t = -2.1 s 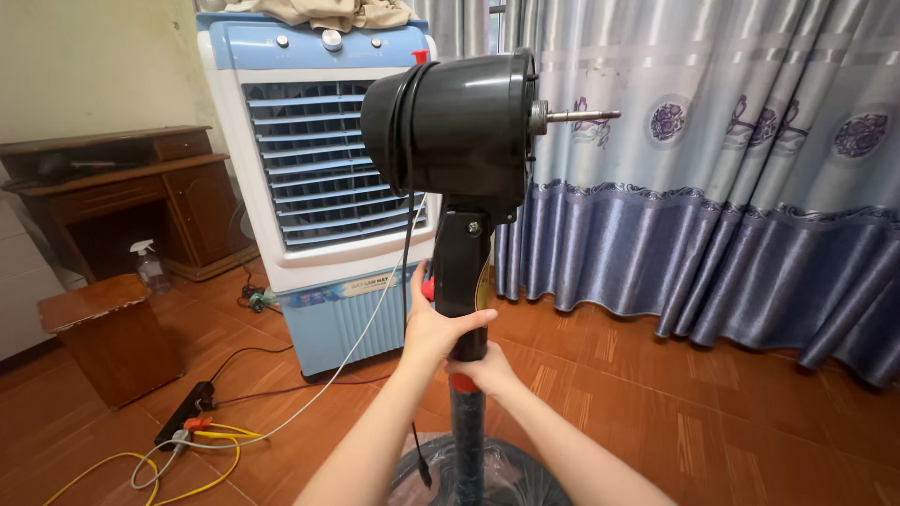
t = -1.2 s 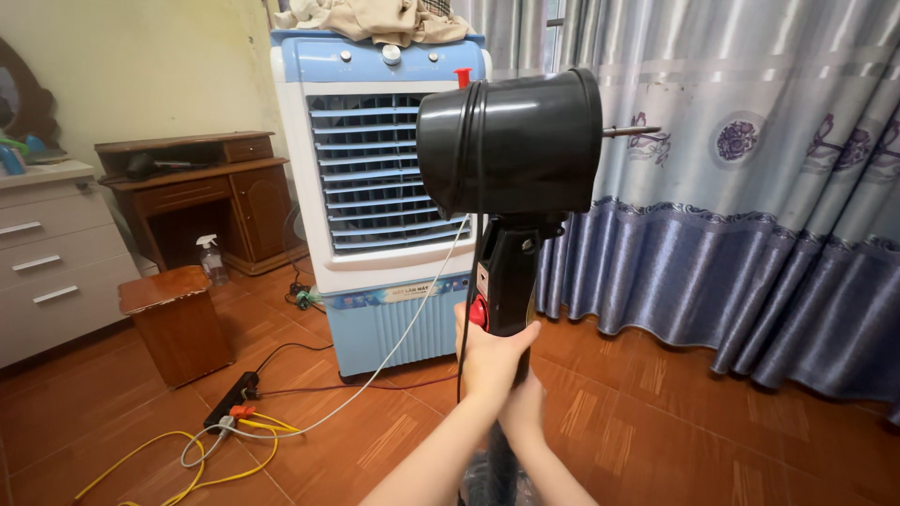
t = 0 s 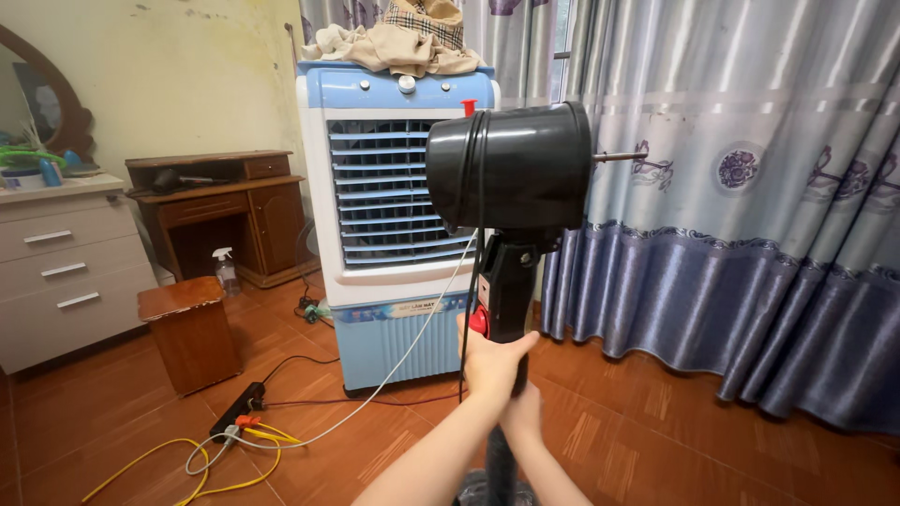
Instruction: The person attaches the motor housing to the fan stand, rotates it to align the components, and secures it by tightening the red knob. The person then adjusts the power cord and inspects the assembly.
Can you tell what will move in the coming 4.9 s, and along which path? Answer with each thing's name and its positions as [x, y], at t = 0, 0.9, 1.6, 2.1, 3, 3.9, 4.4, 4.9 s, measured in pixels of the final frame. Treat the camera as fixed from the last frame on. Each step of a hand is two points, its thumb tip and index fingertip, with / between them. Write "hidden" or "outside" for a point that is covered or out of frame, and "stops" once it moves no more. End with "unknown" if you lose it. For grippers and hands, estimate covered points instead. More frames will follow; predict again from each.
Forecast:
black fan motor housing with neck: [512, 193] [506, 193] [503, 187] [509, 212] [511, 195] [495, 195] [502, 199] [509, 195]
left hand: [535, 334]/[486, 319] [532, 333]/[479, 313] [527, 326]/[475, 305] [523, 294]/[487, 251] [517, 275]/[484, 242] [487, 316]/[464, 256] [482, 304]/[458, 287] [499, 221]/[469, 111]
right hand: [491, 380]/[501, 379] [486, 374]/[501, 373] [503, 374]/[521, 339] [485, 323]/[509, 275] [481, 301]/[514, 271] [468, 304]/[515, 266] [470, 307]/[508, 275] [472, 308]/[509, 281]

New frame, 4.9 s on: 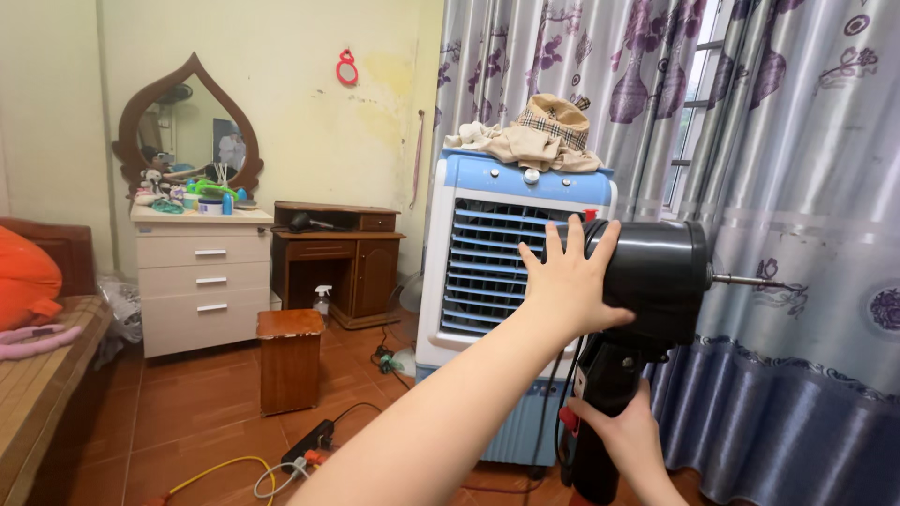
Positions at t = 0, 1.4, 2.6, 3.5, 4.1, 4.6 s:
left hand: [625, 322]/[610, 221] [664, 298]/[599, 218] [657, 296]/[597, 223] [660, 286]/[604, 215] stops
right hand: [575, 399]/[616, 381] [556, 393]/[639, 387] [565, 451]/[573, 430] [566, 471]/[581, 440] [575, 465]/[595, 427] [573, 475]/[587, 443]

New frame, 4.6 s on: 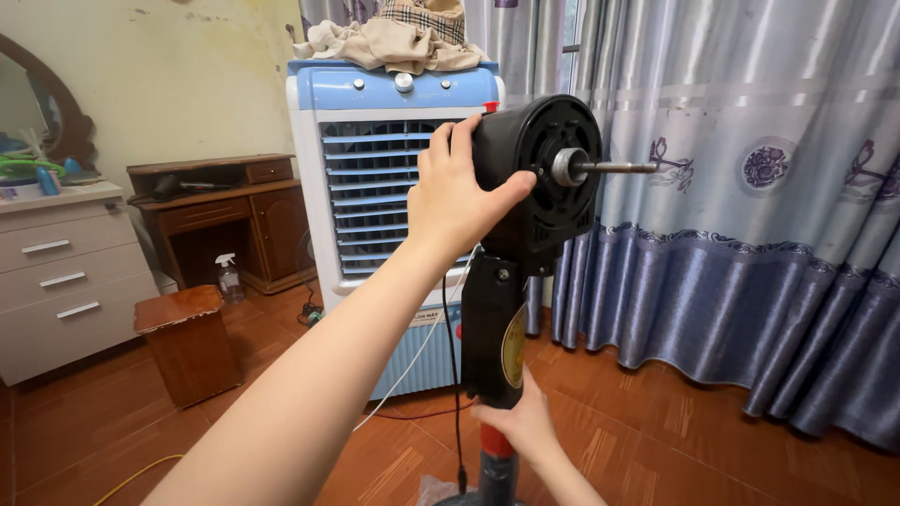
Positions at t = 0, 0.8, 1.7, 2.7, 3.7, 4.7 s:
black fan motor housing with neck: [526, 208] [515, 211] [514, 212] [518, 206] [508, 204] [505, 204]
left hand: [528, 187]/[469, 115] [498, 247]/[435, 175] [519, 390]/[478, 340] [518, 380]/[490, 364] [511, 390]/[493, 370] [523, 408]/[492, 368]
right hand: [478, 411]/[491, 372] [479, 408]/[491, 374] [485, 400]/[498, 381] [484, 422]/[491, 402] [514, 423]/[512, 399] [454, 343]/[488, 307]

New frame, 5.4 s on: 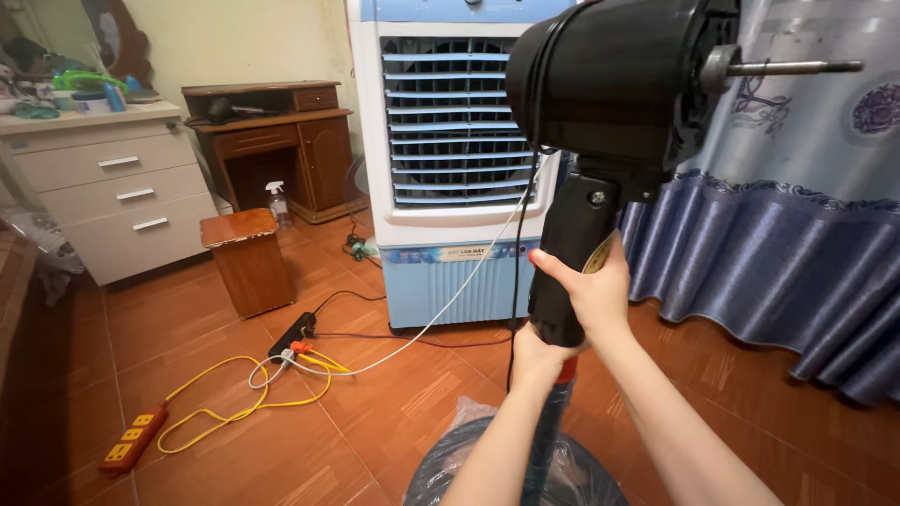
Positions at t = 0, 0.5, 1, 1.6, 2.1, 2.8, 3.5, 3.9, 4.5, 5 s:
black fan motor housing with neck: [612, 119] [612, 123] [618, 120] [626, 118] [619, 121] [631, 122] [604, 126] [606, 127] [613, 131] [622, 145]
left hand: [588, 340]/[566, 306] [590, 342]/[574, 322] [594, 347]/[581, 324] [591, 340]/[576, 333] [591, 347]/[578, 334] [600, 365]/[584, 340] [596, 345]/[569, 307] [595, 353]/[576, 317] [613, 331]/[606, 291] [595, 360]/[585, 321]
right hand: [537, 258]/[575, 229] [542, 264]/[573, 231] [555, 267]/[563, 236] [542, 251]/[581, 223] [549, 261]/[570, 228] [581, 276]/[563, 239] [530, 274]/[624, 217] [548, 287]/[604, 210] [548, 261]/[632, 213] [569, 285]/[579, 234]

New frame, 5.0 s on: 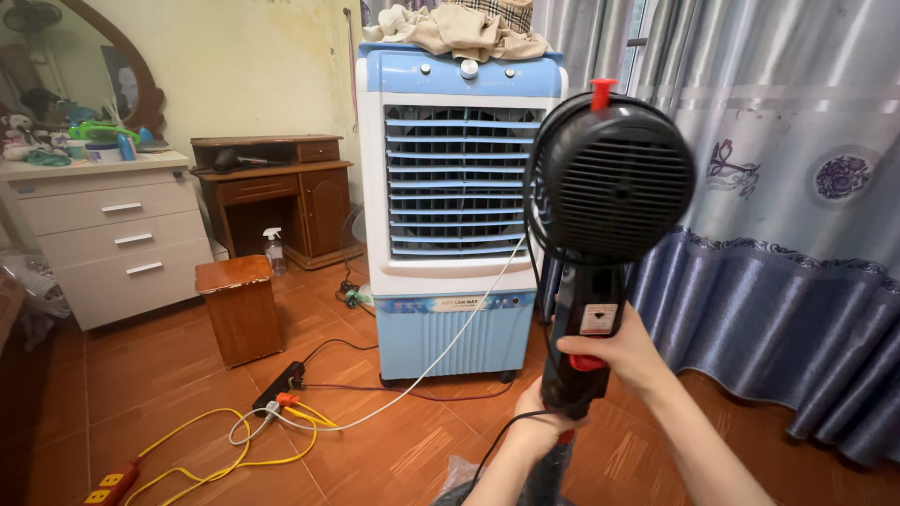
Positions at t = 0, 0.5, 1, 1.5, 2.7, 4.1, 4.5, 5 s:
left hand: [590, 419]/[579, 377] [591, 408]/[572, 373] [591, 407]/[583, 373] [576, 405]/[559, 384] [583, 423]/[568, 388] [579, 422]/[562, 397] stops
right hand: [562, 343]/[570, 293] [579, 337]/[601, 288] [569, 336]/[605, 294] [598, 345]/[572, 305] [547, 351]/[613, 297] [554, 366]/[548, 324] [554, 360]/[555, 333] [559, 360]/[557, 332]

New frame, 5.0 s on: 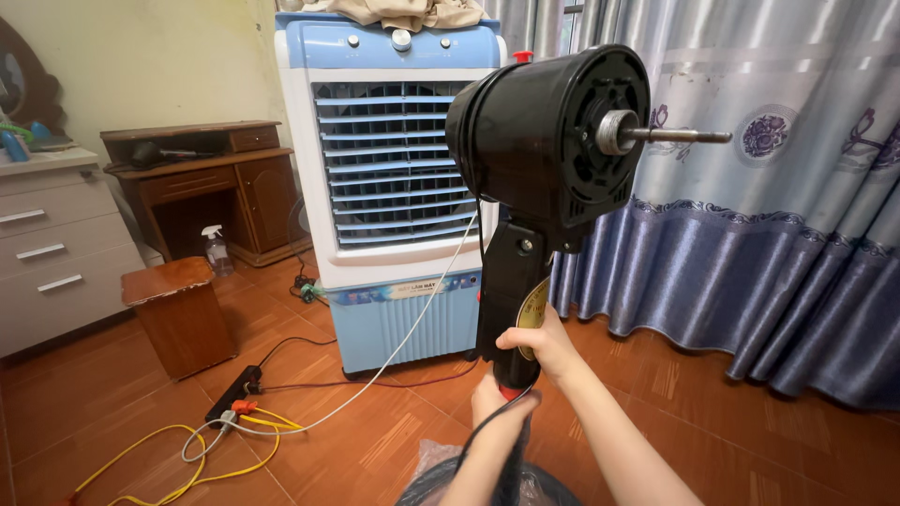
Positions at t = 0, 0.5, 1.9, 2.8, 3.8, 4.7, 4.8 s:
black fan motor housing with neck: [543, 171] [540, 168] [538, 169] [533, 204] [540, 169] [530, 135] [523, 124]
left hand: [537, 393]/[519, 373] [539, 394]/[522, 369] [537, 392]/[518, 352] [537, 377]/[500, 338] outside/[452, 112] [513, 18]/[456, 149] [507, 8]/[458, 135]
right hand: [506, 339]/[503, 311] [506, 336]/[502, 309] [503, 327]/[506, 309] [492, 313]/[501, 295] [546, 282]/[562, 277] [591, 92]/[574, 163] [592, 95]/[573, 159]

